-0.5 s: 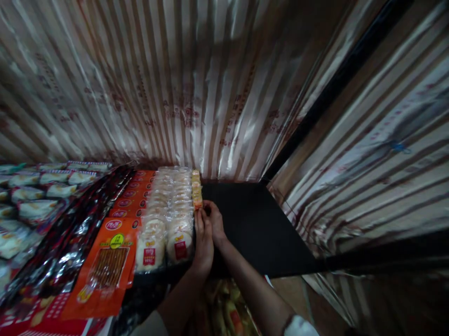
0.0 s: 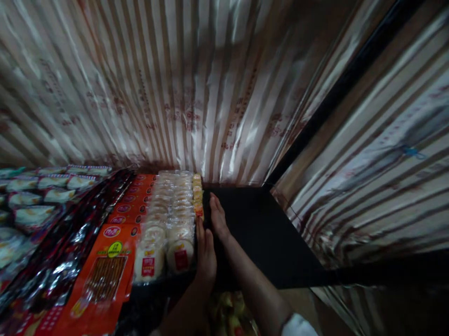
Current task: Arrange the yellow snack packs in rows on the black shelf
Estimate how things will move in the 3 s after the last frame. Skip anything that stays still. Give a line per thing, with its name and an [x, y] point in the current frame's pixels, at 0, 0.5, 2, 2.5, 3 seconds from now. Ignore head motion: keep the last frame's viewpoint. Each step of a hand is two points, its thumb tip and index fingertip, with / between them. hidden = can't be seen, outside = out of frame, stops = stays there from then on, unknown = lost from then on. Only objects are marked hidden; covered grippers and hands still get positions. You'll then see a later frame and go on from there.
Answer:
right hand: [212, 199]/[209, 194] [211, 190]/[200, 190] [211, 177]/[203, 175] unknown

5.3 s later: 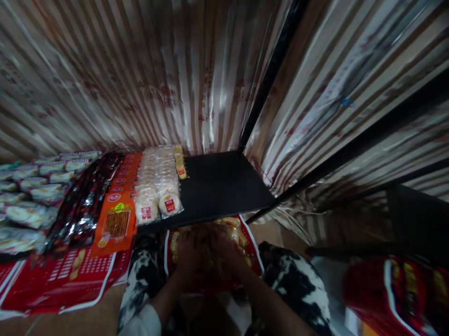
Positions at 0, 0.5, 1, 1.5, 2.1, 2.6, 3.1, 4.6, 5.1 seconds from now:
yellow snack pack: hidden [202, 239] [201, 230] [192, 181] [184, 173] stops
yellow snack pack: hidden hidden hidden hidden hidden hidden hidden [216, 255] [204, 230]
left hand: [195, 240]/[197, 232] [194, 232]/[196, 234] [196, 227]/[200, 217] [194, 197]/[191, 188] [190, 186]/[185, 180] [189, 185]/[185, 179] [191, 191]/[189, 184] unknown
right hand: [213, 234]/[205, 227] [212, 246]/[206, 235] [205, 233]/[201, 222] [195, 185]/[193, 181] [186, 176]/[186, 171] [186, 177]/[186, 172] [190, 183]/[191, 176] [224, 250]/[219, 243] unknown

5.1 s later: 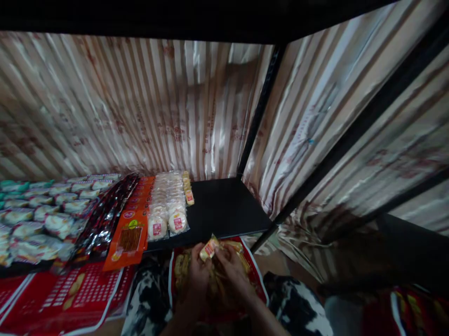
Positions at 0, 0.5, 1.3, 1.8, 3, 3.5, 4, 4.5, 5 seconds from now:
yellow snack pack: [209, 248] [201, 214] [193, 202] stops
yellow snack pack: hidden hidden hidden hidden hidden hidden hidden [206, 254] [208, 245]
left hand: [209, 258]/[203, 245] [198, 231]/[195, 223] [197, 213]/[193, 208] [195, 212]/[191, 207] unknown

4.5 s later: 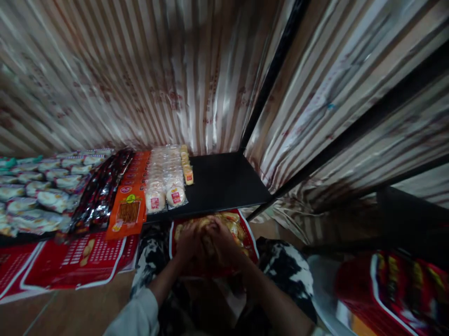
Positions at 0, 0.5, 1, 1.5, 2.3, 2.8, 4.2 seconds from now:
yellow snack pack: [204, 225] [207, 217] [200, 202] [193, 181] stops
left hand: [199, 228]/[201, 225] [203, 220]/[198, 212] [196, 203]/[199, 189] [197, 195]/[194, 187] [196, 194]/[193, 186] [195, 196]/[194, 188] [200, 245]/[200, 226]
right hand: [208, 227]/[206, 221] [216, 215]/[214, 213] [205, 205]/[201, 198] [196, 185]/[195, 180] stops

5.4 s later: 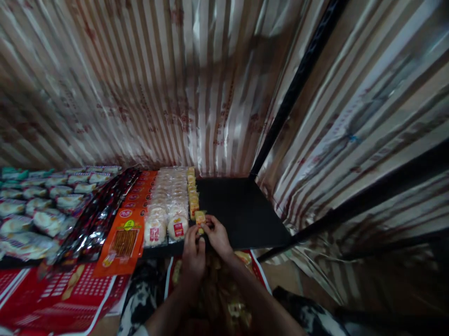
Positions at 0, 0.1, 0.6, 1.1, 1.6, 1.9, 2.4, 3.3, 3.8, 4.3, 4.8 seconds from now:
yellow snack pack: hidden hidden hidden hidden hidden hidden hidden [237, 266] [216, 244] [199, 223] [196, 221]
left hand: [199, 238]/[198, 227] [199, 236]/[198, 225] [200, 234]/[198, 223] [199, 233]/[197, 223] [206, 262]/[211, 257] [211, 280]/[217, 271] [224, 277]/[229, 268] unknown
right hand: [202, 224]/[203, 219] [201, 221]/[201, 216] [199, 220]/[198, 211] [198, 221]/[199, 214] [216, 243]/[213, 238] [243, 271]/[236, 258] [250, 259]/[242, 252] [241, 270]/[232, 251] [217, 251]/[216, 241] [202, 229]/[201, 219] [199, 224]/[198, 216]

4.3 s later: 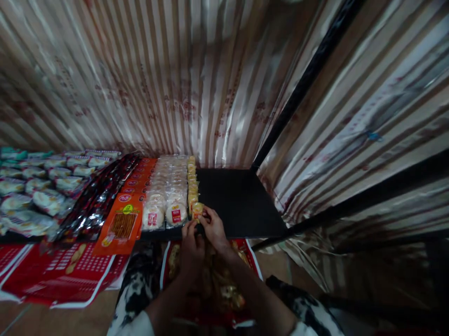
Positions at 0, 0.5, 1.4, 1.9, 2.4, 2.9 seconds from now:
left hand: [198, 236]/[198, 223] [194, 232]/[196, 217] [195, 241]/[198, 225] [202, 274]/[202, 269] [203, 268]/[199, 255] [221, 230]/[214, 214]
right hand: [200, 217]/[199, 207] [197, 212]/[197, 204] [203, 220]/[202, 209] [216, 272]/[208, 270] [212, 266]/[205, 261] [227, 226]/[222, 222]

